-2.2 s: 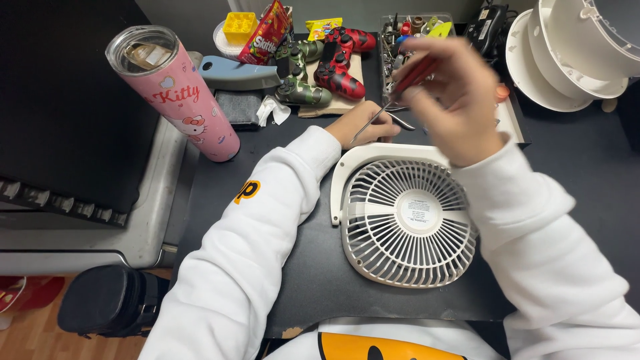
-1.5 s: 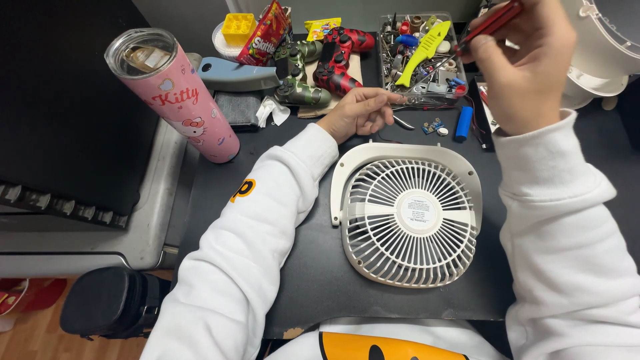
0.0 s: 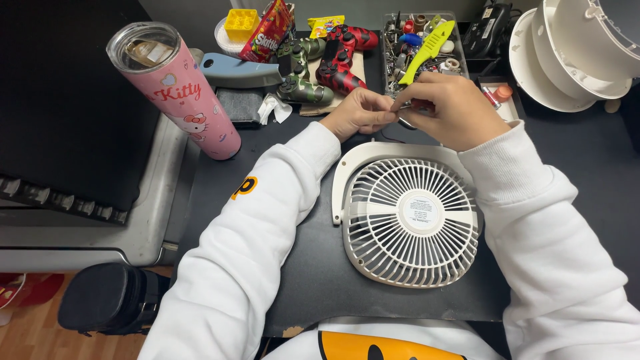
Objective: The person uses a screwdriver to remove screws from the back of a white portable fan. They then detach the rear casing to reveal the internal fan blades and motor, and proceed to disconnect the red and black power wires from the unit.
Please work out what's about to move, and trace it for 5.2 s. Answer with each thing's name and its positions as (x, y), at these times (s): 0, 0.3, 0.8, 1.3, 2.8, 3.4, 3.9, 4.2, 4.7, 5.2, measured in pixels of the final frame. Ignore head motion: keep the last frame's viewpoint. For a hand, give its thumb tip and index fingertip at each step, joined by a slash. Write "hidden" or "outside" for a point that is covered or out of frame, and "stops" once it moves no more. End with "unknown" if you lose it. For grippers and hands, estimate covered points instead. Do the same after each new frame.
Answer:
red-handled screwdriver: (414, 105) hidden hidden hidden hidden hidden (453, 96) (372, 154) (346, 189) (351, 193)
left hand: (397, 117)/(395, 116) (403, 135)/(407, 126) (405, 142)/(409, 131) (405, 144)/(410, 133) (405, 144)/(410, 133) (404, 144)/(410, 133) (406, 146)/(410, 135) (394, 138)/(399, 137) (403, 144)/(408, 135) (404, 144)/(409, 135)
right hand: (405, 110)/(397, 103) (438, 80)/(437, 78) (533, 98)/(541, 103) (505, 138)/(512, 137) (509, 141)/(504, 142) (505, 141)/(507, 140) (462, 112)/(420, 102) (365, 168)/(362, 152) (344, 200)/(341, 188) (347, 213)/(348, 200)

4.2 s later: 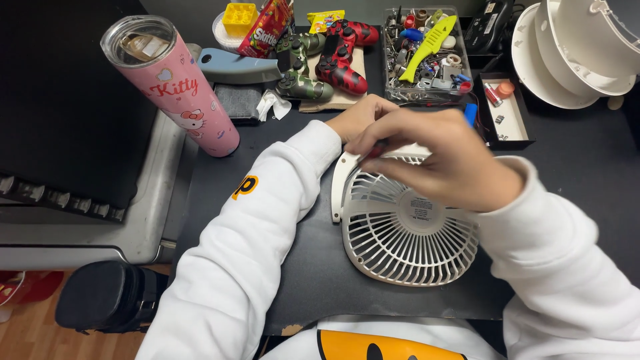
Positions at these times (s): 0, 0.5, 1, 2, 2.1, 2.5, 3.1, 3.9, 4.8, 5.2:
white portable fan: (410, 217) (406, 225) (407, 225) (406, 235) (406, 235) (406, 238) stops
red-handled screwdriver: (372, 153) (346, 188) (351, 193) (343, 207) (341, 204) (340, 203) (339, 205) (338, 214) stops
left hand: (394, 135)/(399, 135) (404, 142)/(408, 133) stops
right hand: (365, 167)/(361, 151) (343, 199)/(341, 187) (346, 213)/(347, 200) (339, 223)/(332, 207) (336, 220)/(325, 199) (335, 215)/(320, 201) (333, 213)/(320, 205) (331, 232)/(327, 220) (331, 239)/(331, 232) (336, 228)/(319, 223)

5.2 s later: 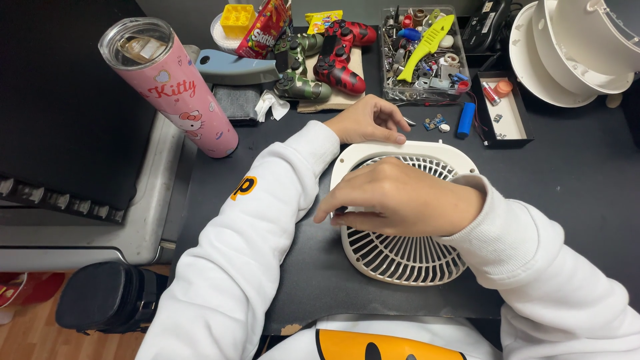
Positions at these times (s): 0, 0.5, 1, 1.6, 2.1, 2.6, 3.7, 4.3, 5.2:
right hand: (334, 227)/(318, 222) (345, 219)/(322, 219) (338, 211)/(307, 206) (354, 223)/(313, 229) (335, 221)/(303, 215) (354, 207)/(301, 204) (334, 211)/(302, 198) (329, 220)/(304, 205) (343, 200)/(302, 208)

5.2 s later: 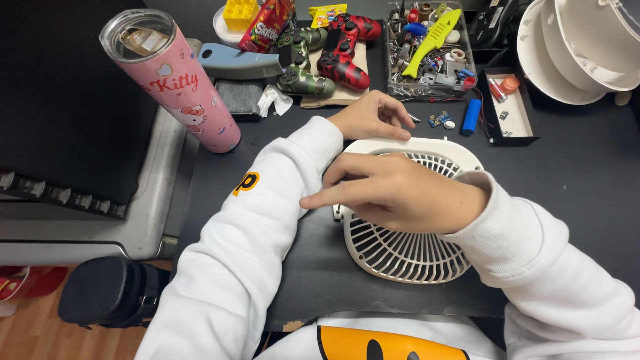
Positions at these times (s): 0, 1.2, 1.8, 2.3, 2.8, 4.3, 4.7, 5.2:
white portable fan: (410, 237) (410, 238) (411, 237) (410, 236) (410, 236) (414, 194) stops
red-handled screwdriver: (339, 208) (337, 205) (337, 203) (337, 201) (336, 203) (384, 165) (387, 169) (384, 174)
right hand: (349, 197)/(308, 205) (340, 201)/(307, 195) (341, 200)/(308, 197) (339, 204)/(307, 197) (339, 207)/(305, 196) (333, 207)/(340, 212) stops

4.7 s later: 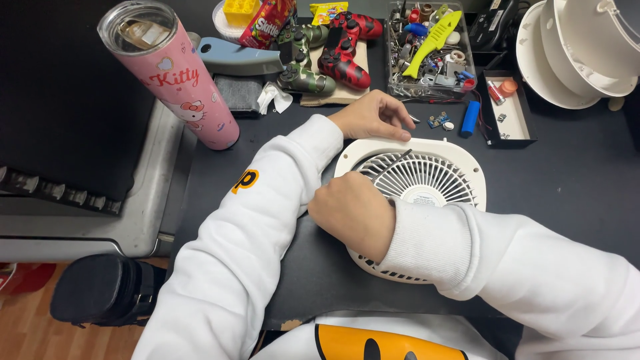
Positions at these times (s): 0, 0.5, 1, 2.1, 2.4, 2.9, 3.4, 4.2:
white portable fan: (415, 194) (415, 195) (415, 198) (412, 210) (412, 210) (409, 210) (402, 205) (401, 205)
red-handled screwdriver: (388, 168) (386, 174) (391, 171) (533, 119) (537, 116) (491, 129) (489, 176) (506, 194)
left hand: (410, 142)/(414, 128) (410, 142)/(414, 127) (409, 142)/(413, 128) (409, 140)/(413, 129) (409, 140)/(413, 130) (401, 150)/(406, 139) (382, 149)/(389, 141) (376, 146)/(378, 137)
right hand: (339, 205)/(343, 213) (337, 204)/(341, 214) (337, 200)/(343, 207) (502, 135)/(513, 135) (516, 126)/(514, 128) (489, 139)/(467, 127) (459, 157)/(457, 146) (455, 139)/(451, 138)

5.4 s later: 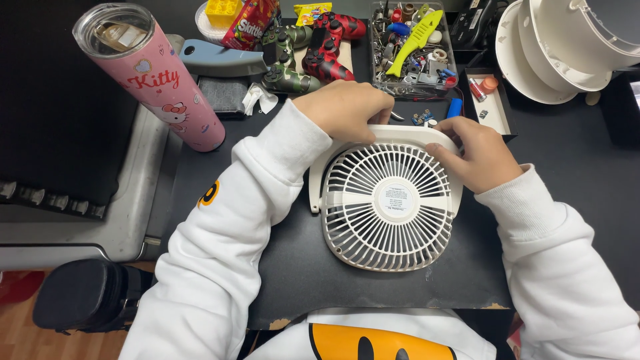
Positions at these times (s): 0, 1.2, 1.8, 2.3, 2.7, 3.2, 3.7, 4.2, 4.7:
white portable fan: (387, 199) (386, 210) (385, 216) (387, 219) (386, 216) (386, 212) (417, 160) (423, 181) (408, 184)
curved white fan handle cover: hidden hidden (436, 118) (456, 6) (441, 2) (468, 2) stops
left hand: (365, 136)/(379, 126) (403, 164)/(396, 152) (402, 175)/(394, 158) (402, 182)/(392, 163) (403, 182)/(393, 163) (403, 177)/(389, 154) (423, 187)/(400, 117) (471, 195)/(448, 200) (448, 224)/(442, 227)
right hand: (432, 143)/(435, 129) (448, 128)/(442, 131) (439, 139)/(442, 122) (485, 57)/(488, 46) (471, 45)/(475, 39) (456, 53)/(459, 43) (540, 115)/(466, 125) (518, 182)/(481, 139) (486, 174)/(476, 138)

